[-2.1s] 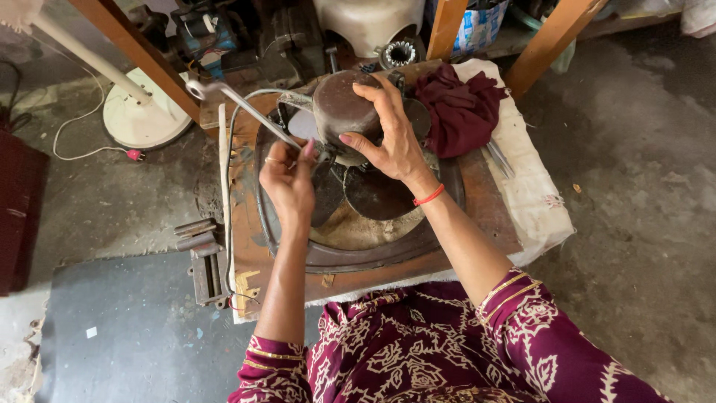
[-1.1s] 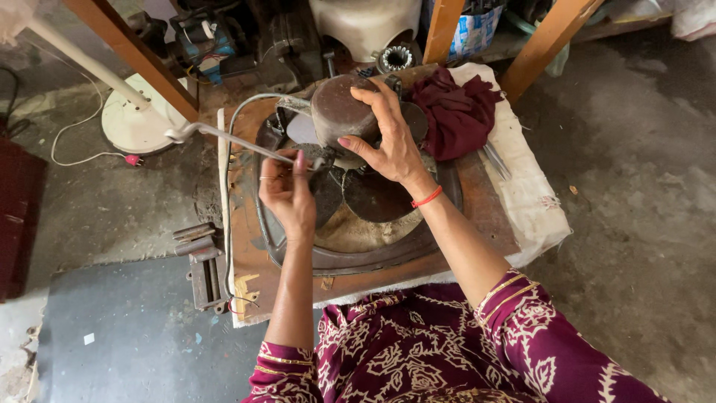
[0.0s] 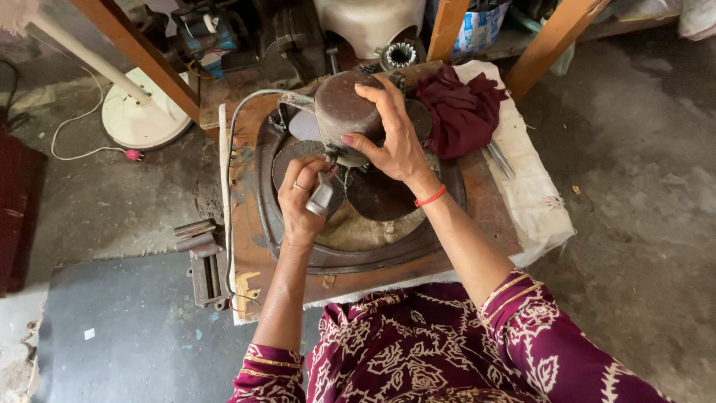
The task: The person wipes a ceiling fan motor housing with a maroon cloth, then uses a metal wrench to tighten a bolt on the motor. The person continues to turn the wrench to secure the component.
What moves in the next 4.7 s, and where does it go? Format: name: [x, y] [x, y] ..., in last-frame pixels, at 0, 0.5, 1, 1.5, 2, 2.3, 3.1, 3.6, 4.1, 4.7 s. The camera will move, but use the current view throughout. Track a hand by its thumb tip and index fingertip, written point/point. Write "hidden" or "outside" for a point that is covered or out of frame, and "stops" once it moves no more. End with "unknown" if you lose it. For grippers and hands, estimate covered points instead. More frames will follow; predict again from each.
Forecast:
metal offset ring wrench: [323, 185] [260, 140] [234, 144] [288, 162] [295, 161] [292, 143] [257, 143] [332, 127] [433, 113] [435, 108]
left hand: [324, 179]/[323, 164] [293, 146]/[296, 150] [289, 153]/[288, 152] [309, 171]/[309, 159] [309, 172]/[315, 159] [313, 166]/[316, 153] [281, 143]/[289, 153] [352, 162]/[342, 157] [332, 137]/[328, 133] [310, 141]/[311, 144]

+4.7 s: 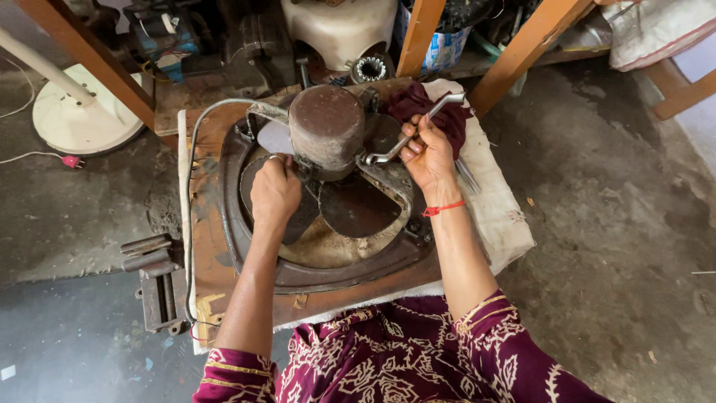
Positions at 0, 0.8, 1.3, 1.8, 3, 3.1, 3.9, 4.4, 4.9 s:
metal offset ring wrench: [415, 131] [411, 130] [410, 127] [413, 122] [416, 111] [417, 111] [418, 124] [418, 123] [420, 134]
right hand: [427, 115]/[419, 121] [421, 113]/[414, 124] [418, 119]/[411, 119] [419, 117]/[414, 113] [442, 84]/[427, 101] [444, 85]/[428, 103] [444, 97]/[428, 110] [446, 97]/[430, 114] [453, 110]/[433, 125]

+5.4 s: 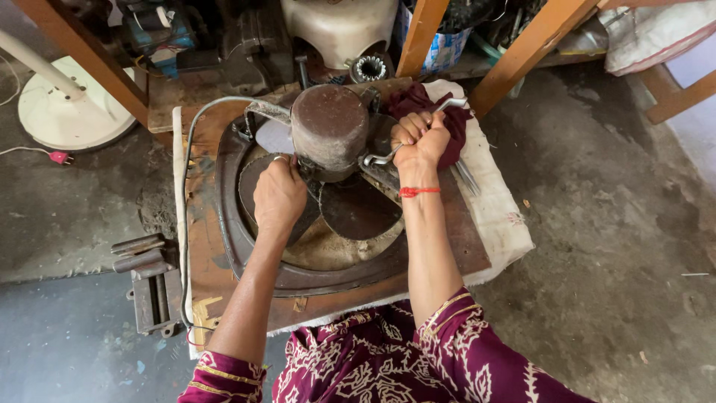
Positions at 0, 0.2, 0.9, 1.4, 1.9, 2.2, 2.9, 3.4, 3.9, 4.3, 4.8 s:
metal offset ring wrench: [416, 132] [417, 129] [402, 122] [422, 126] [420, 136] [419, 133] [425, 105] [351, 203] [438, 118] [425, 129] [371, 160]
right hand: [441, 106]/[429, 124] [445, 103]/[431, 122] [429, 103]/[408, 140] [456, 100]/[434, 118] [452, 110]/[433, 128] [449, 106]/[430, 125] [459, 74]/[431, 108] [344, 208]/[356, 207] [479, 89]/[450, 111] [461, 104]/[437, 120] [377, 152]/[379, 176]

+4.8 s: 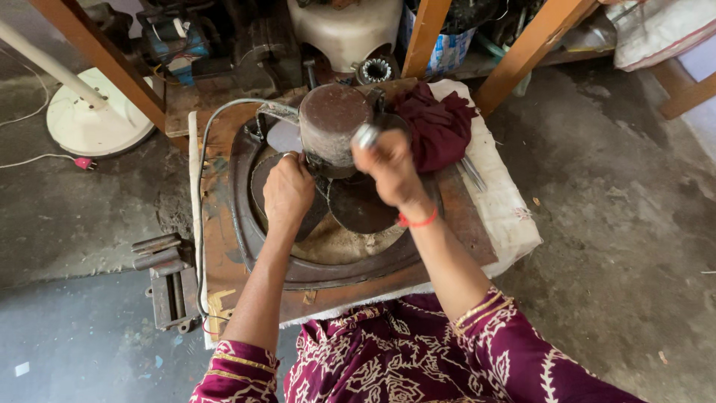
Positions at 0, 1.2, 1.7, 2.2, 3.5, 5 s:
metal offset ring wrench: [371, 151] [426, 115] [334, 173] [320, 242] [419, 112] [370, 184]
right hand: [377, 142]/[379, 167] [463, 84]/[437, 110] [323, 177]/[345, 179] [304, 260]/[331, 241] [453, 82]/[430, 104] [364, 188]/[369, 198]

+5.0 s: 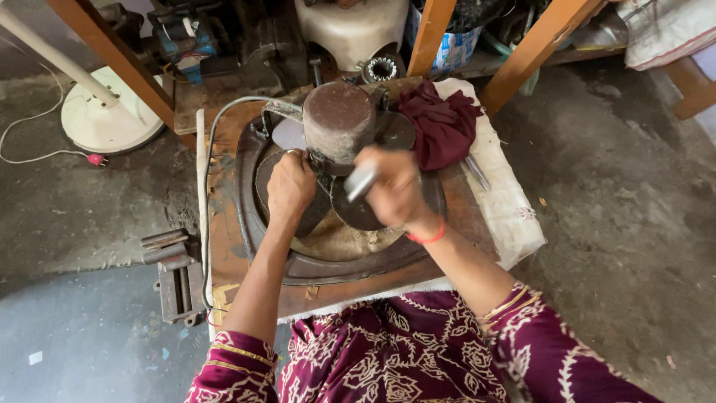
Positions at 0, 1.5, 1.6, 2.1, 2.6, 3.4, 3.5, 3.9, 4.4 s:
metal offset ring wrench: [369, 175] [431, 127] [430, 127] [432, 122] [389, 135] [417, 110] [436, 97] [427, 118] [418, 121]
right hand: [362, 177]/[368, 189] [468, 99]/[442, 120] [469, 99]/[443, 120] [472, 95]/[443, 116] [386, 131]/[388, 153] [446, 91]/[418, 129] [475, 70]/[441, 105] [464, 90]/[440, 112] [450, 92]/[429, 109]

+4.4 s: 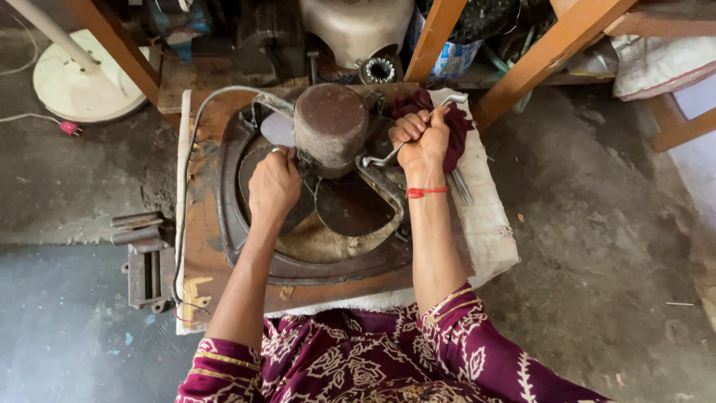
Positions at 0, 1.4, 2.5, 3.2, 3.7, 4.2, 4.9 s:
metal offset ring wrench: [415, 130] [307, 206] [411, 135] [361, 154] [325, 240] [432, 122] [417, 130]
right hand: [450, 104]/[427, 120] [289, 225]/[306, 217] [446, 108]/[424, 123] [344, 150]/[348, 171] [305, 268]/[330, 249] [474, 94]/[441, 121] [453, 105]/[429, 123]

